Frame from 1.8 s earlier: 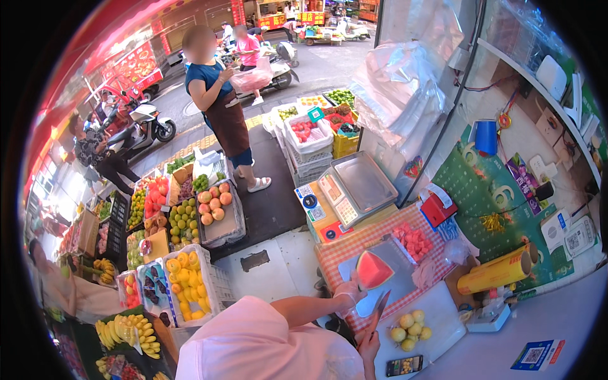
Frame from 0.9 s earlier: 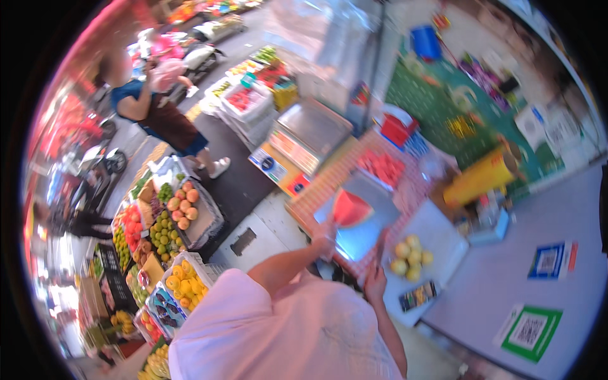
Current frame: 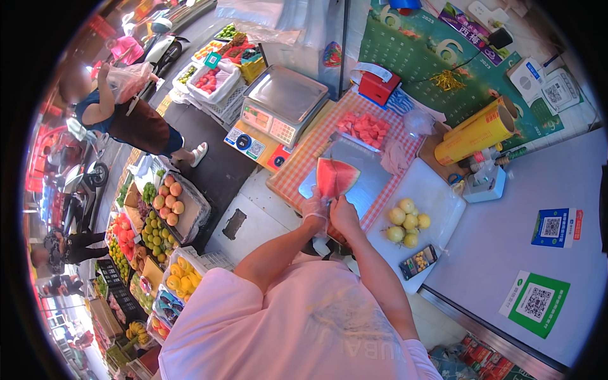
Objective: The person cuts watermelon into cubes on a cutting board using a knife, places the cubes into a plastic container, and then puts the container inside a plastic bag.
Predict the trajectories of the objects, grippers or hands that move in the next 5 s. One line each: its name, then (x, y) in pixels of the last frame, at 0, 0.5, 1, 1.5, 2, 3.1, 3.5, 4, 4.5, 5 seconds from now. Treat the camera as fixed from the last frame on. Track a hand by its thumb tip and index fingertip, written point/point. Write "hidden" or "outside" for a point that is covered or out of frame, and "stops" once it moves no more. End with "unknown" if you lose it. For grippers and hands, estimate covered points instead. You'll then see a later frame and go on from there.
large knife with wooden handle: (337, 187) (333, 197) (370, 208) (354, 196) (351, 196) (340, 197) (342, 216) (360, 187) (340, 210) (341, 209)
left hand: (326, 197)/(319, 191) (326, 197)/(319, 189) (327, 198)/(320, 190) (327, 197)/(318, 190) (327, 197)/(320, 190) (333, 196)/(315, 180) (330, 195)/(312, 180) (328, 194)/(310, 178) (327, 194)/(309, 178) (322, 192)/(321, 183)
right hand: (335, 199)/(340, 202) (332, 209)/(337, 212) (371, 231)/(373, 236) (350, 219)/(355, 223) (346, 220)/(351, 225) (339, 205)/(342, 210) (346, 238)/(347, 245) (361, 205)/(360, 210) (341, 219)/(340, 227) (343, 221)/(338, 226)

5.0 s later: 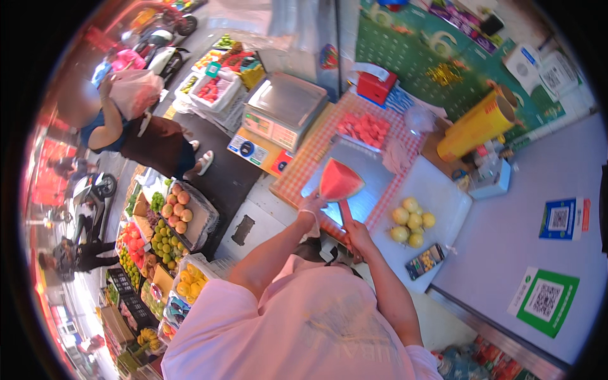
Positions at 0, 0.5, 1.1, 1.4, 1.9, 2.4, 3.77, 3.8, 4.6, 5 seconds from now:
watermelon wedge: (339, 180) (340, 182) (347, 179) (344, 174) (335, 169) (342, 145) (356, 139) (355, 139) (353, 142) (347, 137)
large knife with wooden handle: (345, 211) (348, 214) (355, 211) (355, 207) (357, 208) (389, 151) (389, 130) (388, 130) (387, 133) (373, 141)
left hand: (326, 195)/(324, 186) (327, 196)/(331, 191) (340, 190)/(341, 183) (337, 187)/(336, 184) (328, 181)/(331, 174) (330, 157)/(330, 155) (343, 136)/(343, 138) (341, 136)/(341, 138) (339, 140)/(339, 143) (335, 135)/(335, 138)
right hand: (347, 224)/(343, 229) (352, 224)/(349, 230) (358, 219)/(355, 225) (360, 214)/(358, 220) (365, 216)/(362, 225) (397, 175)/(399, 179) (398, 139)/(399, 138) (398, 139)/(399, 138) (397, 144)/(399, 145) (390, 158)/(393, 158)

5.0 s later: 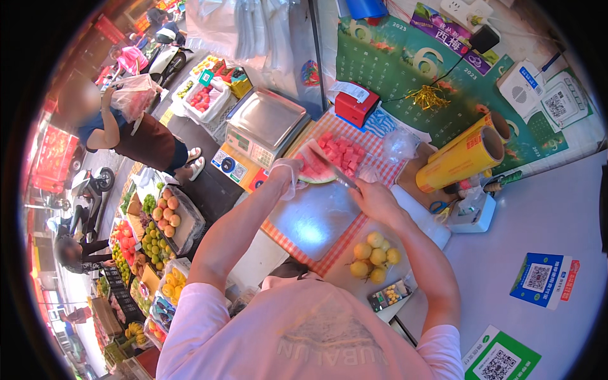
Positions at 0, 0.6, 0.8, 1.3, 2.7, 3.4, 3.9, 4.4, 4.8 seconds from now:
watermelon wedge: (314, 164) (323, 162) (320, 161) (323, 164) (282, 182) (234, 266) (254, 328) hidden hidden
large knife with wooden handle: (337, 172) (350, 167) (334, 179) (332, 182) (346, 158) (313, 192) (294, 189) (299, 206) (325, 223)
left hand: (303, 162)/(303, 165) (311, 161)/(309, 162) (309, 161)/(307, 164) (310, 162)/(308, 164) (269, 196)/(273, 190) (233, 280)/(233, 276) (258, 335)/(258, 334) (224, 355)/(227, 352) (240, 214)/(242, 209)
right hand: (353, 192)/(359, 190) (359, 183)/(364, 183) (345, 195)/(350, 192) (342, 197)/(349, 196) (355, 179)/(360, 178) (315, 208)/(319, 215) (298, 202)/(300, 207) (298, 219)/(300, 220) (321, 238)/(317, 245)

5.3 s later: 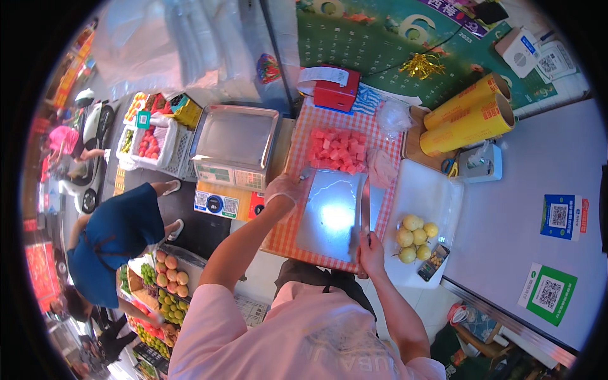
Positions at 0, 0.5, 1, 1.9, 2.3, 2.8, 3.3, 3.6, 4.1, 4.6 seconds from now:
large knife with wooden handle: (366, 211) (354, 185) (346, 178) (363, 212) stops
clear plastic container of watermelon cubes: (337, 151) (336, 153) (322, 164) (331, 173) stops
small clear plastic fork: hidden hidden hidden hidden hidden hidden hidden hidden (368, 163) (360, 185)
left hand: (309, 180)/(290, 184) (307, 132)/(309, 129) (290, 175)/(292, 172) (292, 206)/(295, 208) (305, 230)/(307, 226) (297, 241)/(300, 237) (301, 237)/(305, 233) (314, 228)/(318, 224) (353, 149)/(356, 150) (351, 160)/(353, 159)
right hand: (362, 233)/(361, 240) (352, 208)/(357, 203) (341, 195)/(347, 191) (458, 187)/(455, 186) (408, 132)/(406, 132) (386, 121)/(389, 119) (395, 121)/(398, 122) (401, 124)/(402, 127) (376, 178)/(375, 178) (366, 189)/(366, 189)

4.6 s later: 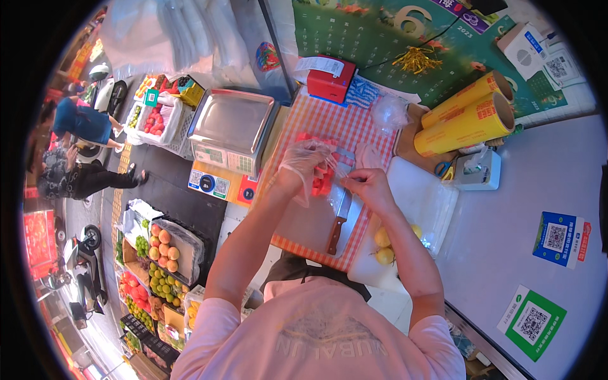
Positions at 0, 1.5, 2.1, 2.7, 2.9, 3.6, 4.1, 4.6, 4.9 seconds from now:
small clear plastic fork: hidden hidden hidden (314, 220) (314, 225) (328, 194) hidden hidden hidden
left hand: (328, 150)/(331, 150) (299, 217)/(304, 202) (297, 212)/(301, 200) (309, 211)/(316, 215) (308, 207)/(315, 212) (289, 209)/(296, 211) (284, 212)/(295, 216) (304, 215)/(312, 219) (299, 224)/(308, 229)
right hand: (343, 181)/(344, 182) (393, 116)/(396, 117) (387, 115)/(393, 117) (317, 228)/(316, 231) (322, 229)/(321, 234) (335, 197)/(339, 205) (485, 116)/(505, 114) (482, 111)/(498, 108) (442, 117)/(450, 109)

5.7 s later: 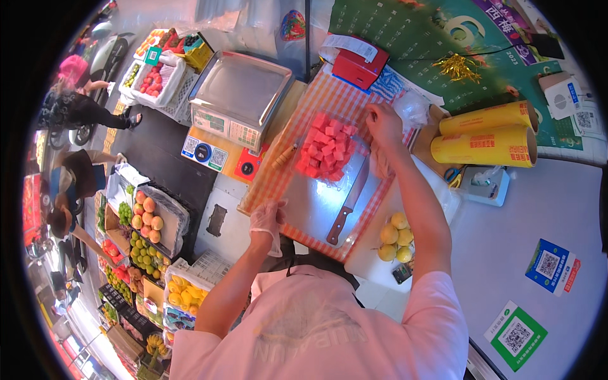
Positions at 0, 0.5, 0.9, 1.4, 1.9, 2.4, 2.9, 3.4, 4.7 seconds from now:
yellow cling film roll: (484, 148) (484, 148) (479, 147) (424, 180) (349, 183) (357, 190) (416, 197) (383, 199) (377, 220)
left hand: (275, 201)/(284, 206) (289, 201)/(298, 204) (295, 207)/(302, 210) (322, 217)/(326, 214) (319, 218)/(313, 213) (311, 243)/(311, 236) (332, 294)/(333, 292) (349, 221)/(347, 208) (366, 248)/(376, 242)
right hand: (370, 117)/(369, 113) (333, 186)/(333, 180) (512, 139)/(524, 142) (486, 154)/(491, 149) (386, 161)/(400, 153) (422, 150)/(425, 142) (459, 233)/(417, 182) (406, 255)/(386, 204) (402, 221)/(380, 191)

